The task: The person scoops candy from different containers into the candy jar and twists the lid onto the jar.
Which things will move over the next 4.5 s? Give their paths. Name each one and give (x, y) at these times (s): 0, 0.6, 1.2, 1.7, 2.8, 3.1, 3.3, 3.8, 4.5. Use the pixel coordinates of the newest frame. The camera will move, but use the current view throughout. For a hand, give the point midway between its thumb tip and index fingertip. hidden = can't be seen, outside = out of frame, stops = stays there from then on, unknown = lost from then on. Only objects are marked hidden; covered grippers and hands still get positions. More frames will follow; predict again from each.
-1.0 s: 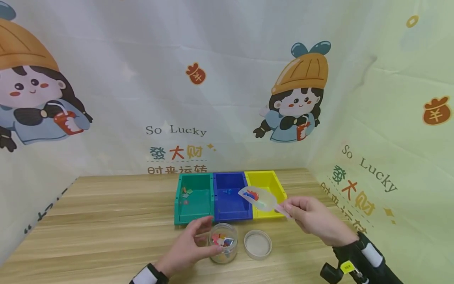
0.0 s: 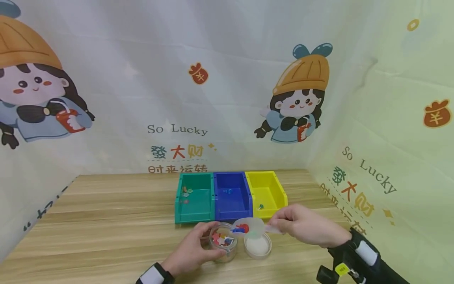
translucent plastic scoop: (253, 228) (247, 229) (252, 216) (263, 192) (278, 190) (275, 196) (274, 199) (266, 199) (261, 190)
bunch of red and blue wrapped candies: (241, 229) (225, 234) stops
bunch of small colorful lollipops: (261, 206) (261, 206) (261, 206) (261, 206) (261, 206) (261, 206) (261, 206) (259, 198) (257, 188)
left hand: (219, 230) (218, 230) (219, 230) (210, 211) (177, 190) (178, 191) stops
right hand: (262, 222) (256, 222) (263, 212) (272, 193) (282, 186) (278, 187) (276, 189) (269, 196) (261, 194)

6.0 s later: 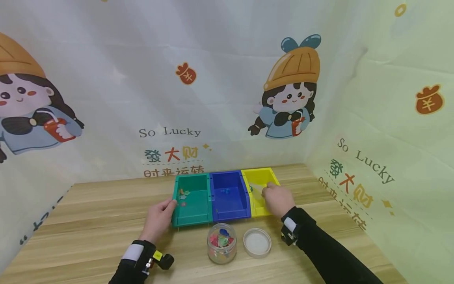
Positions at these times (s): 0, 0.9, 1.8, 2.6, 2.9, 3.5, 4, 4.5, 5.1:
translucent plastic scoop: (258, 189) (258, 192) (256, 185) (261, 186) (266, 183) (274, 180) (274, 185) (265, 192) (252, 210)
bunch of small colorful lollipops: (252, 189) (253, 188) (254, 184) (259, 185) (263, 182) (271, 180) (270, 185) (261, 192) (250, 212)
left hand: (175, 195) (175, 195) (175, 195) (173, 194) (170, 193) (177, 197) (200, 217) (214, 230) (216, 232)
right hand: (258, 193) (257, 193) (255, 192) (261, 192) (266, 189) (277, 186) (279, 190) (274, 196) (264, 211)

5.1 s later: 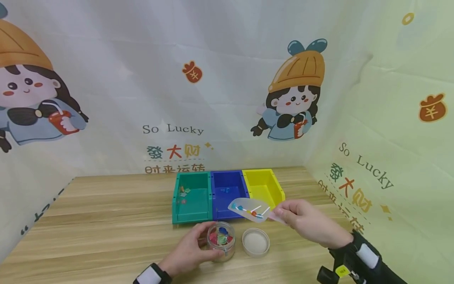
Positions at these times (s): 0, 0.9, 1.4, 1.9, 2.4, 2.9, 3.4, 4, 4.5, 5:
translucent plastic scoop: (253, 210) (247, 228) (249, 223) (266, 192) (274, 188) (273, 198) (269, 200) stops
bunch of small colorful lollipops: (250, 211) (220, 236) stops
right hand: (264, 211) (259, 224) (260, 219) (272, 195) (276, 192) (274, 200) (281, 196) (256, 212) (248, 232) (249, 237)

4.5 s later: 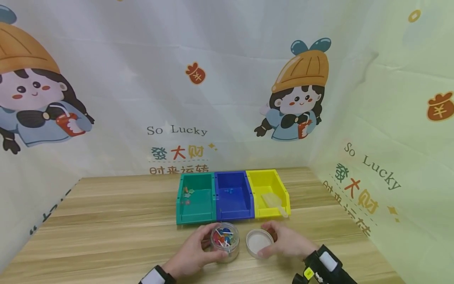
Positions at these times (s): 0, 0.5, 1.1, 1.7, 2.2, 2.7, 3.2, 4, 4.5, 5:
round white jar lid: (260, 243) (260, 244) (257, 219) (244, 207) (242, 210) (243, 210) (229, 226) (225, 234) stops
right hand: (252, 233) (253, 238) (250, 213) (238, 197) (236, 201) (237, 203) (220, 224) (215, 235) (218, 235) (218, 233)

